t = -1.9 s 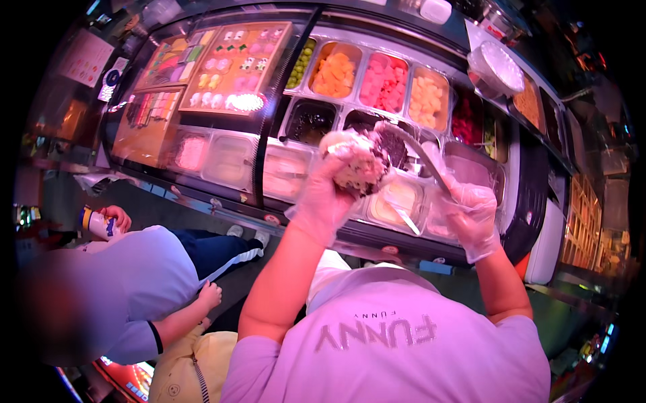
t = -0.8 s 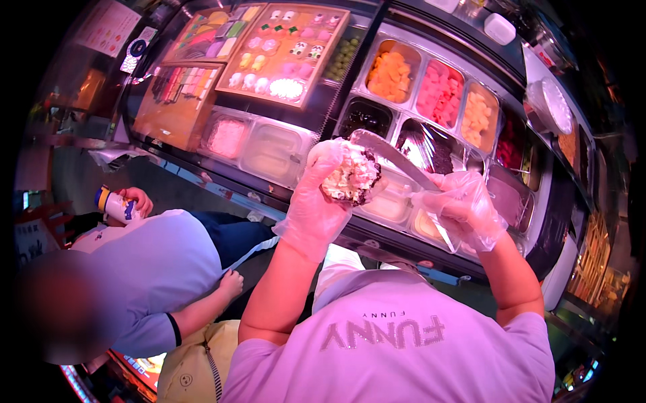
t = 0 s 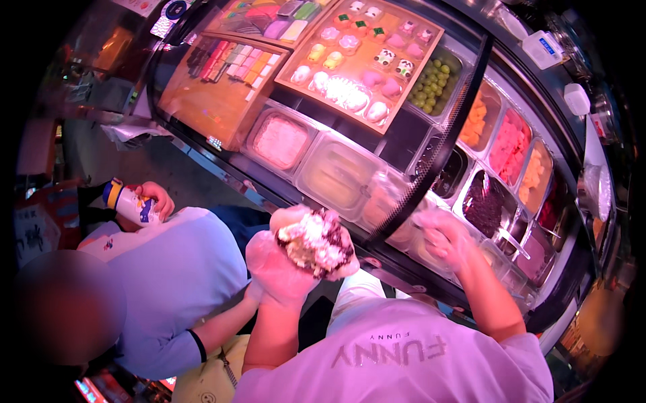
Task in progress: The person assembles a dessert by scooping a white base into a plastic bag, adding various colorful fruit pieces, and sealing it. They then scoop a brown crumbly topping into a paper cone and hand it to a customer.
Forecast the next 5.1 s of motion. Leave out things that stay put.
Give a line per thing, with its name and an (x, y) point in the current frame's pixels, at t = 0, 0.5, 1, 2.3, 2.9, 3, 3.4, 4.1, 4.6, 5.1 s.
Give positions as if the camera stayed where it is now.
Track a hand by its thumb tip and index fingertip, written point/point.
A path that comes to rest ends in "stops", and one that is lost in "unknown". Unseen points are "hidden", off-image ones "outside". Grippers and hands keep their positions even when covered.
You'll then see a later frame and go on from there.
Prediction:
filled mochi wrapper dessert: (315, 242) (340, 234) (471, 276) (548, 268) (550, 259) (550, 257) (548, 260) (536, 259) (530, 245) (542, 246)
metal spatula: (416, 221) (292, 149) hidden hidden hidden hidden hidden hidden hidden hidden
metal spoon: hidden hidden hidden (554, 230) (554, 230) (554, 230) (554, 230) (554, 230) (554, 230) (542, 226)
kiwi pieces: hidden hidden hidden hidden hidden hidden (553, 227) (548, 259) (528, 251) (541, 250)
left hand: (251, 243)/(296, 212) (274, 211)/(322, 221) (451, 241)/(476, 241) (544, 244)/(550, 252) (548, 236)/(554, 244) (548, 235)/(554, 242) (546, 237)/(553, 243) (540, 254)/(537, 239) (533, 236)/(529, 227) (545, 237)/(541, 230)
right hand: (421, 218)/(421, 223) (303, 166)/(293, 169) (498, 241)/(484, 229) (542, 211)/(543, 207) (545, 220)/(548, 213) (545, 221)/(544, 216) (556, 224)/(556, 216) (545, 268)/(555, 241) (547, 224)/(546, 228) (534, 223)/(536, 221)

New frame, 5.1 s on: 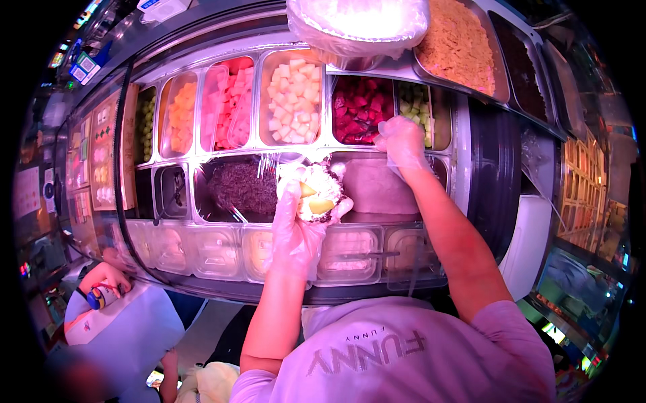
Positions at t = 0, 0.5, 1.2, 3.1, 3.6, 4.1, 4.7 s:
filled mochi wrapper dessert: (317, 191) (326, 181) (352, 156) (218, 189) (229, 171) (225, 164) (215, 178)
metal spoon: (371, 138) (374, 131) (390, 147) (373, 114) stops
kiwi pieces: (315, 199) (324, 185) (353, 161) (216, 194) (230, 175) (226, 170) (221, 183)
red dragon fruit pieces: hidden (357, 131) (350, 149) (222, 192) (231, 173) (226, 167) (212, 181)
pale melon cubes: hidden hidden hidden hidden hidden (258, 113) (170, 173)
left hand: (290, 183)/(308, 167) (297, 170)/(317, 157) (328, 139)/(340, 131) (200, 192)/(216, 169) (214, 167)/(228, 149) (205, 155)/(227, 142) (193, 161)/(216, 149)
right hand: (379, 136)/(383, 131) (408, 129)/(407, 126) (419, 190)/(422, 182) (308, 118)/(316, 115) (308, 124)/(309, 121) (255, 117)/(261, 119) (192, 192)/(168, 173)

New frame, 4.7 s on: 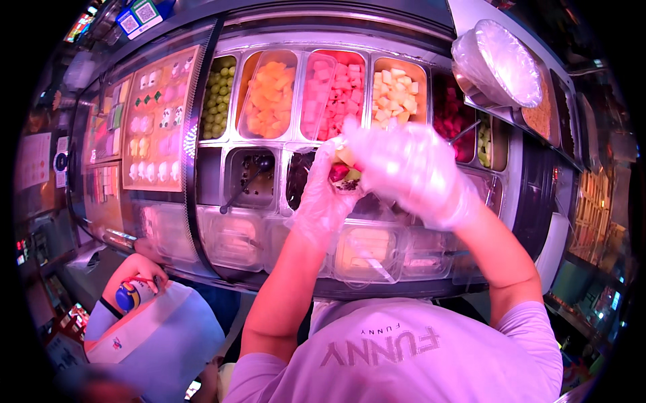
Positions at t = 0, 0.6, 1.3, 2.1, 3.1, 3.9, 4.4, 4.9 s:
filled mochi wrapper dessert: (344, 169) (325, 210) (290, 179) (291, 183) (281, 153) (283, 179) (258, 183) (252, 171)
clear plastic tray lid: (271, 96) (271, 96) (271, 96) (271, 96) (271, 96) (257, 93) (306, 88) (306, 88)
clear plastic tray lid: (320, 96) (320, 96) (320, 96) (320, 96) (320, 96) (320, 96) (394, 101) (360, 95)
red dragon fruit pieces: (339, 172) (318, 177) (291, 183) (290, 187) (281, 159) (285, 184) (260, 193) (255, 182)
pale melon cubes: (346, 157) (317, 170) (292, 181) (289, 186) (280, 158) (284, 181) (257, 191) (253, 178)
seeded watermelon cube: hidden hidden (343, 110) (285, 156) (279, 132) (264, 153) (256, 165) (250, 155)
watermelon cube: hidden hidden hidden hidden (353, 104) (267, 172) (241, 183) (237, 173)
left hand: (326, 148)/(342, 139) (307, 181)/(325, 168) (252, 162)/(286, 155) (260, 157)/(289, 152) (244, 135)/(276, 128) (247, 159)/(281, 149) (220, 170)/(256, 158) (216, 164)/(250, 150)
right hand: (369, 183)/(353, 157) (336, 216)/(307, 180) (342, 119)/(342, 111) (296, 170)/(286, 146) (363, 108)/(361, 105) (272, 138)/(279, 133) (388, 74)/(391, 64) (293, 109)/(289, 109)

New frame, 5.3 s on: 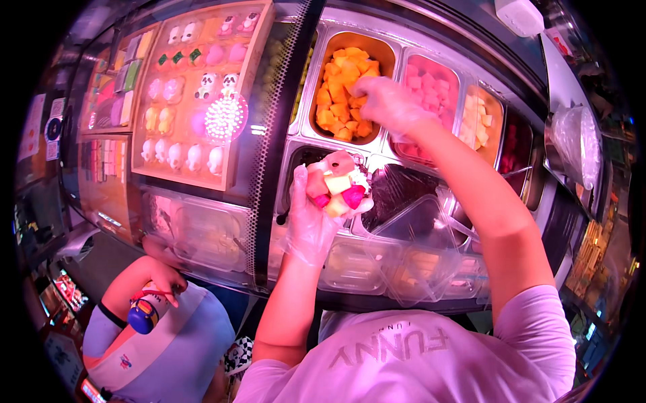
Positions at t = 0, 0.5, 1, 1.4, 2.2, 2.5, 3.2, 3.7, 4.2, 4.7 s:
filled mochi wrapper dessert: (337, 185) (342, 191) (323, 214) (323, 207) (342, 200) (344, 197) (334, 192) (334, 205) (350, 210) (340, 209)
red dragon fruit pieces: (338, 198) (333, 201) (316, 226) (313, 217) (345, 215) (347, 212) (323, 204) (327, 220) (366, 222) (361, 222)
pale melon cubes: (337, 193) (348, 193) (328, 234) (326, 226) (340, 212) (343, 209) hidden hidden (346, 234) hidden
seeded watermelon cube: (339, 163) (344, 163) hidden hidden (337, 182) (339, 178) hidden hidden (342, 191) (338, 192)
watermelon cube: (316, 184) (325, 184) (307, 210) (311, 207) (319, 200) (322, 196) (315, 184) (320, 200) (322, 209) (319, 209)
mango chunk: (355, 93) (351, 118) (343, 157) (335, 203) (358, 195) (359, 192) hidden hidden (364, 203) (357, 203)
mango chunk: hidden hidden hidden hidden hidden (330, 111) (342, 195) (343, 216) (341, 221) (341, 225)
left hand: (293, 169)/(334, 156) (300, 168)/(341, 152) (283, 200)/(321, 173) (283, 192)/(314, 166) (300, 185)/(332, 183) (295, 183)/(335, 175) (288, 170)/(331, 150) (291, 188)/(333, 165) (299, 190)/(348, 178) (293, 196)/(333, 180)
right hand: (366, 107)/(355, 95) (367, 204)/(368, 155) (324, 265)/(319, 197) (326, 257)/(311, 193) (341, 113)/(343, 106) (336, 108)/(341, 102) (345, 215)/(340, 192) (349, 231)/(343, 211) (335, 105)/(332, 93) (275, 80)/(276, 77)

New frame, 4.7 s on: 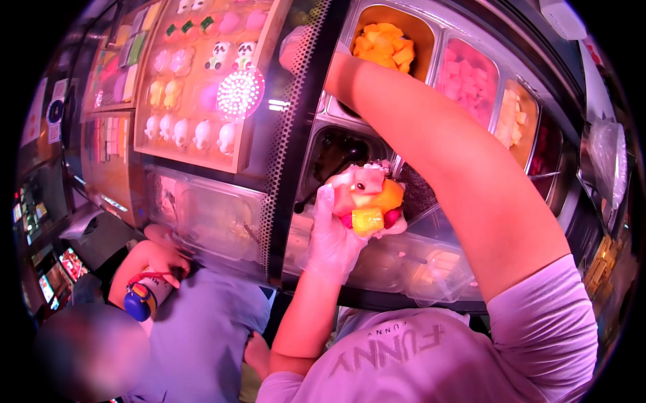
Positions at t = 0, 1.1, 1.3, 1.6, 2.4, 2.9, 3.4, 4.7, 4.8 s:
filled mochi wrapper dessert: (367, 200) (428, 314) (437, 325) (456, 334) (478, 346) (473, 349) (470, 354) (460, 362) (463, 364)
red dragon fruit pieces: (390, 217) (410, 320) (418, 335) (466, 334) (480, 353) (479, 354) (473, 357) (459, 362) (463, 365)
seeded watermelon cube: (366, 181) hidden hidden (463, 321) (487, 336) (486, 338) (478, 343) (467, 347) (471, 351)
watermelon cube: (343, 199) (407, 311) (417, 326) (437, 336) (465, 350) (463, 352) (456, 357) (443, 361) (448, 365)
mango chunk: (387, 195) (451, 309) (459, 314) (472, 326) (490, 342) (487, 345) (481, 348) (469, 353) (473, 356)
mango chunk: (367, 220) (432, 316) (437, 327) (450, 338) (467, 357) (465, 359) (458, 364) (445, 368) (450, 371)
green grape: hidden hidden (451, 366) (454, 329) (475, 347) (474, 349) (465, 354) (452, 359) (457, 362)
left hand: (315, 184)/(360, 167) (387, 320)/(430, 273) (400, 337)/(444, 294) (424, 340)/(463, 314) (458, 357)/(489, 325) (460, 359)/(486, 326) (455, 359)/(470, 341) (441, 378)/(463, 327) (445, 382)/(471, 331)
right hand: (295, 54)/(297, 51) (457, 347)/(455, 340) (464, 365)/(463, 355) (491, 278)/(466, 274) (517, 321)/(506, 315) (496, 335)/(497, 328) (511, 335)/(494, 326) (499, 347)/(493, 340) (504, 346)/(499, 338)

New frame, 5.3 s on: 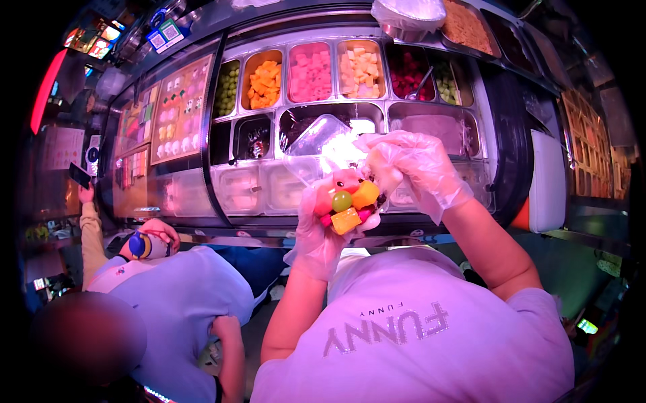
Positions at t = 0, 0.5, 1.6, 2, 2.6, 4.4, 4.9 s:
filled mochi wrapper dessert: (348, 201) (355, 193) (353, 169) (369, 158) (380, 193) (382, 137) (367, 140)
mango chunk: (364, 194) (370, 185) (372, 161) (372, 154) (400, 191) (397, 147) hidden
mango chunk: (345, 221) (351, 212) hidden hidden (376, 209) (374, 160) hidden
green grape: (341, 201) (346, 192) hidden hidden (382, 187) (374, 144) (360, 137)
left hand: (303, 193)/(341, 172) (307, 183)/(352, 162) (322, 161)/(346, 145) (328, 153)/(356, 134) (350, 172)/(388, 166) (350, 137)/(379, 124) (334, 143)/(357, 115)
right hand: (384, 154)/(371, 144) (392, 137)/(376, 127) (357, 184)/(337, 162) (360, 214)/(349, 190) (351, 154)/(367, 168) (392, 100)/(379, 101) (385, 155)/(368, 132)

